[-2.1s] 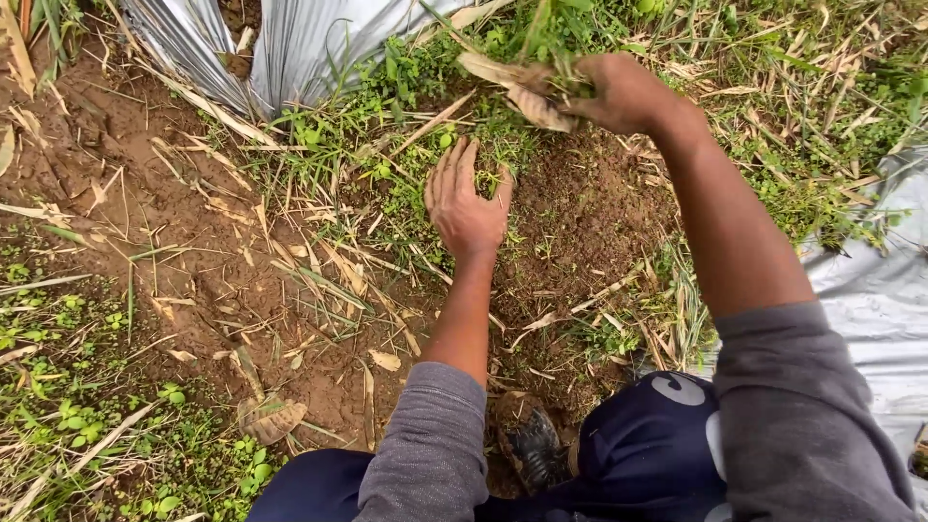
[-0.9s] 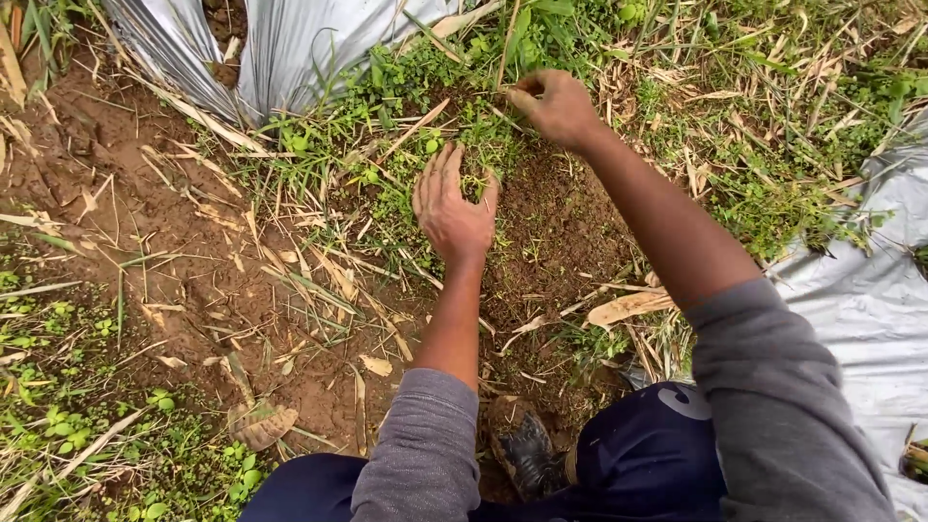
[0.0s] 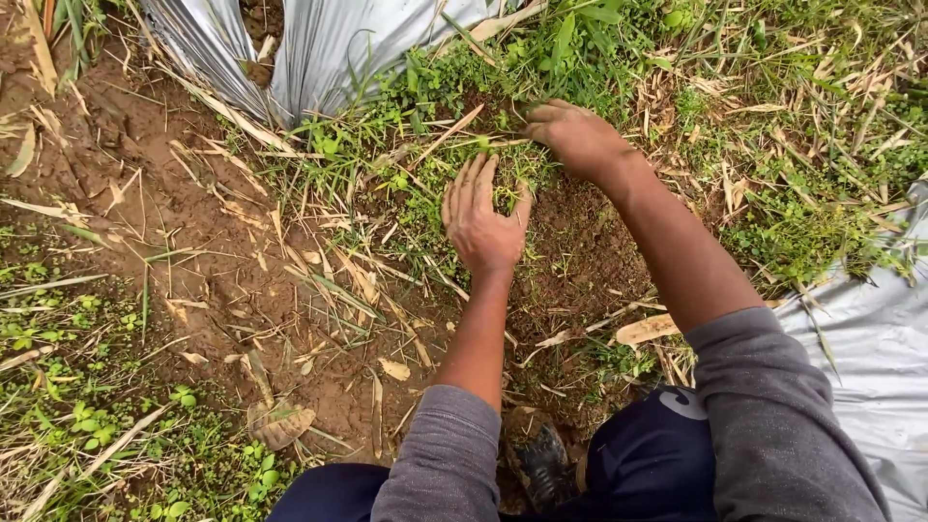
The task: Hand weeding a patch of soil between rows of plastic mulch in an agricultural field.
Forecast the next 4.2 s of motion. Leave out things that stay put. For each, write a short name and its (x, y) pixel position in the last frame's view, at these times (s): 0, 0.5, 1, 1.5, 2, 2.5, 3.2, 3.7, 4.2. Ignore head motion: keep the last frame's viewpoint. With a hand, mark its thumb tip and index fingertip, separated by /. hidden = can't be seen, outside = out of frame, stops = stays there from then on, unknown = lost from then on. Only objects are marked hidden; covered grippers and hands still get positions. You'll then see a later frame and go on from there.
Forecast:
short dry stalk: (519, 113) (537, 103) (606, 94) (672, 326) (672, 326) (672, 326) (672, 326) hidden hidden
left hand: (524, 186)/(490, 158) (523, 183)/(491, 159) (524, 184)/(489, 156) (518, 180)/(491, 154) (487, 271)/(461, 259) (504, 274)/(484, 265) (515, 264)/(484, 255) (483, 272)/(464, 264) (479, 265)/(462, 261)
right hand: (549, 146)/(523, 137) (535, 143)/(536, 122) (622, 122)/(616, 120) (709, 345)/(708, 294) (607, 260)/(629, 255) (584, 219)/(595, 228) (578, 217)/(572, 237) (565, 225)/(566, 243) (552, 247)/(561, 238)

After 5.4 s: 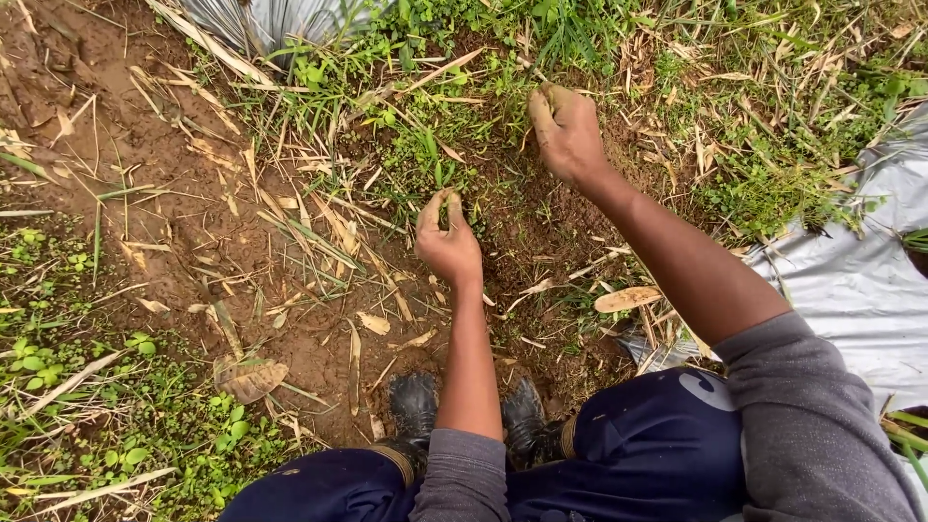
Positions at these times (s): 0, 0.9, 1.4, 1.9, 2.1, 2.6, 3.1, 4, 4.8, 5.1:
clump of small muddy weeds: hidden hidden hidden hidden hidden (515, 151) (522, 158) (556, 139) (581, 134) (563, 155)
left hand: (454, 205)/(440, 193) (466, 180)/(479, 168) (422, 194)/(422, 218) (430, 202)/(442, 203) (436, 202)/(441, 197) (434, 203)/(446, 207) (433, 203)/(444, 206) (437, 205)/(447, 206) (500, 197)/(469, 206) (488, 200)/(481, 198)
right hand: (537, 90)/(538, 117) (474, 207)/(470, 213) (519, 122)/(533, 116) (542, 116)/(553, 113) (532, 118)/(534, 106) (533, 128)/(548, 130) (522, 164)/(544, 149) (566, 145)/(566, 133) (576, 142)/(578, 143) (565, 171)/(571, 179)

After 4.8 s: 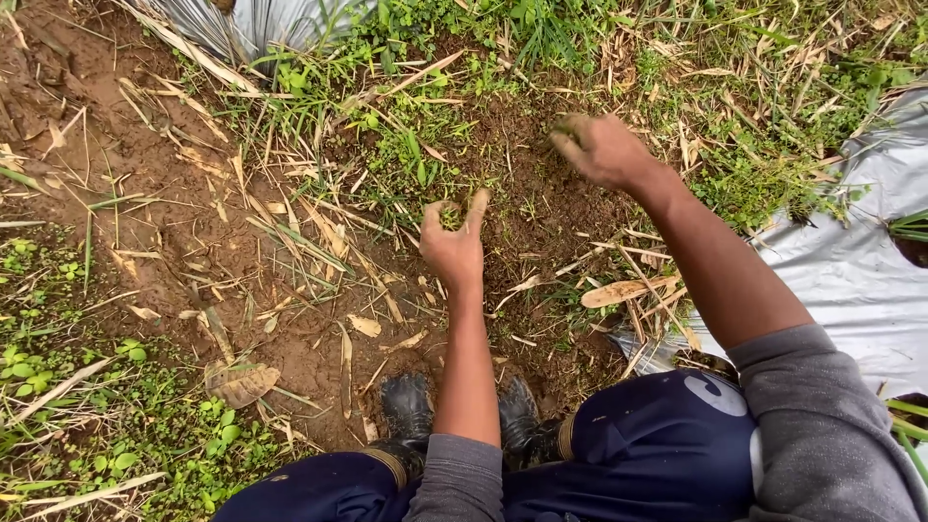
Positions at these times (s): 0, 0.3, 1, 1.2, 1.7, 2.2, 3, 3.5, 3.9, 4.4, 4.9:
clump of small muddy weeds: (560, 130) (544, 152) (461, 197) (469, 199) (405, 219) (424, 244) (421, 239) (449, 239) (461, 262) (418, 262) (459, 270)
left hand: (481, 196)/(452, 206) (470, 199)/(464, 197) (467, 196)/(479, 199) (486, 196)/(485, 189) (377, 216)/(384, 236) (430, 211)/(420, 243) (429, 227)/(420, 228) (458, 224)/(444, 224) (462, 243)/(447, 233) (430, 254)/(410, 256) (469, 264)/(457, 259)
right hand: (555, 138)/(559, 140) (546, 168)/(554, 176) (471, 202)/(470, 201) (491, 194)/(485, 205) (495, 175)/(493, 154) (483, 193)/(480, 194) (525, 186)/(520, 178) (505, 206)/(499, 200) (519, 217)/(507, 201) (550, 161)/(543, 156) (540, 199)/(537, 195)

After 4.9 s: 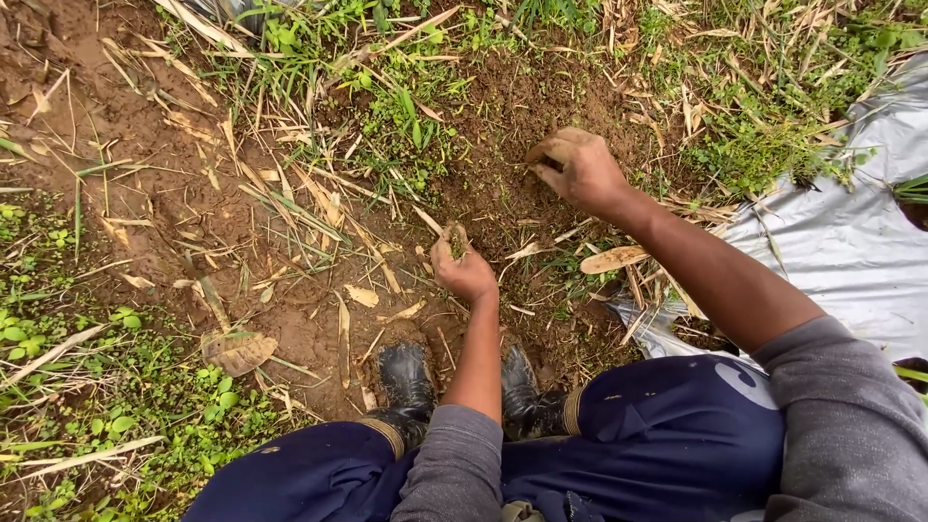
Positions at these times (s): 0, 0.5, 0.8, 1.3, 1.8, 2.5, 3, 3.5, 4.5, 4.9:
clump of small muddy weeds: (455, 244) (464, 256) (432, 247) (500, 248) (583, 250) stops
thin pale twig: (576, 229) (576, 229) (576, 229) (576, 229) (469, 178) (404, 152) (419, 119) (408, 137) (401, 178) (577, 238)
green grassy weed tuft: (410, 119) (410, 119) (410, 119) (410, 119) (410, 119) (410, 119) (410, 119) (402, 116) (387, 162) (601, 218)
left hand: (465, 237)/(453, 231) (475, 241)/(443, 235) (447, 240)/(428, 235) (628, 234)/(609, 203) (488, 180)/(484, 194) (413, 153)/(418, 159) (424, 129)/(424, 142) (425, 115)/(402, 141) (392, 159)/(401, 157) (617, 251)/(614, 237)
right hand: (538, 165)/(534, 160) (546, 128)/(548, 118) (536, 135)/(540, 128) (615, 167)/(611, 164) (503, 148)/(512, 145) (504, 153)/(515, 149) (502, 155)/(516, 152) (503, 155)/(522, 158) (509, 136)/(519, 156) (541, 79)/(548, 116)

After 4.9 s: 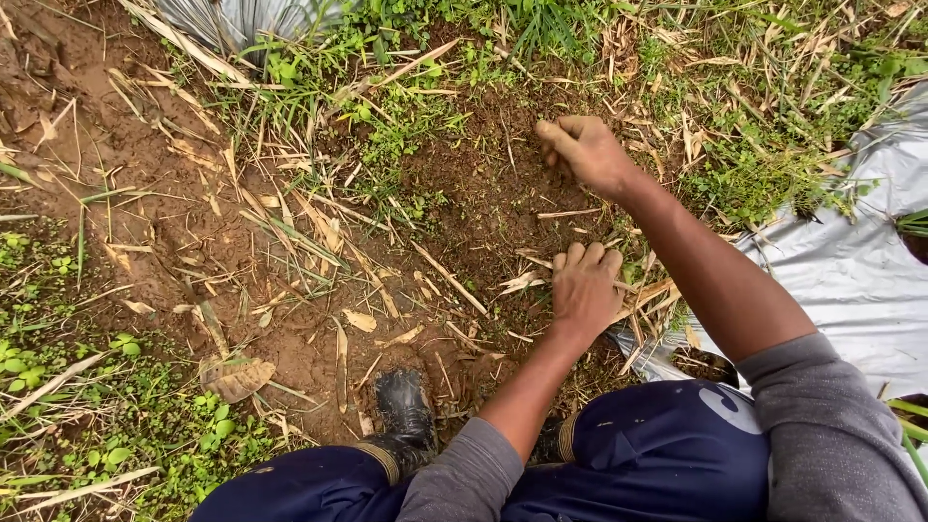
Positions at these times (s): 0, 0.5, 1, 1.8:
left hand: (617, 286)/(613, 272) (489, 171)/(459, 185) (427, 122)/(431, 145) (409, 110)/(396, 141)
right hand: (540, 118)/(547, 153) (541, 140)/(552, 163) (538, 143)/(551, 164) (539, 163)/(549, 174)

